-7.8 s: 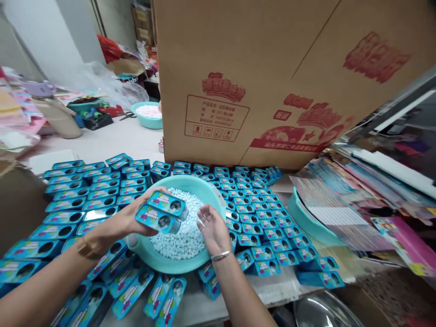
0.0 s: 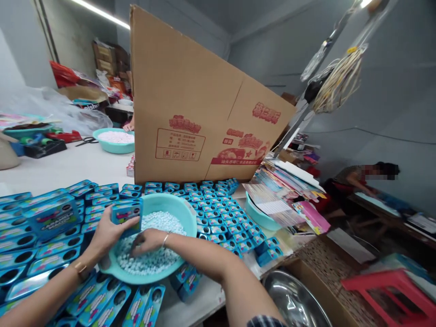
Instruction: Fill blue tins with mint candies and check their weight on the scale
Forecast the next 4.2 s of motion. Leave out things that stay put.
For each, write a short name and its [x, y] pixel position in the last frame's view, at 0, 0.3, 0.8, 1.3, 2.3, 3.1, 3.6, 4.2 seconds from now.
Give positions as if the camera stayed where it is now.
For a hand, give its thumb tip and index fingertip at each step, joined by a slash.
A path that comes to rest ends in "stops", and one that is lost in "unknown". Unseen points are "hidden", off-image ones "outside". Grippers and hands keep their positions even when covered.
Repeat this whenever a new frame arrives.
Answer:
pair of blue tins: [127, 218] [141, 242] [149, 239] [154, 216] [155, 214] [155, 218] [146, 222] [149, 251]
left hand: [137, 216]/[122, 204] [131, 247]/[151, 232] [138, 246]/[153, 230] [155, 226]/[149, 206] [152, 224]/[149, 203] [152, 230]/[150, 209] [136, 236]/[151, 213] [144, 258]/[157, 239]
right hand: [124, 248]/[133, 245] [162, 240]/[168, 230] [170, 217]/[167, 223] [169, 196]/[160, 198] [170, 194]/[164, 195] [170, 199]/[164, 202] [170, 213]/[169, 217] [162, 232]/[165, 235]

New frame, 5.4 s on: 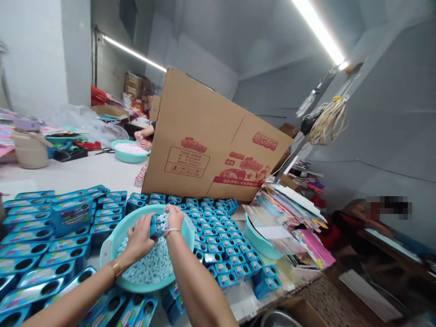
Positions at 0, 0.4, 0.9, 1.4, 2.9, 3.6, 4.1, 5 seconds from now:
pair of blue tins: [157, 226] [157, 224] [157, 229] [151, 229] [146, 243] [153, 234] [160, 227] [67, 235]
left hand: [153, 233]/[155, 213] [156, 233]/[153, 215] [157, 235]/[154, 216] [157, 238]/[154, 219] [146, 253]/[153, 219] [148, 246]/[157, 220] [156, 244]/[161, 215] [57, 255]/[30, 226]
right hand: [170, 205]/[167, 207] [169, 205]/[166, 208] [167, 206]/[164, 209] [174, 210]/[172, 210] [180, 219]/[177, 223] [189, 204]/[183, 208] [180, 207]/[169, 208] [63, 228]/[91, 214]

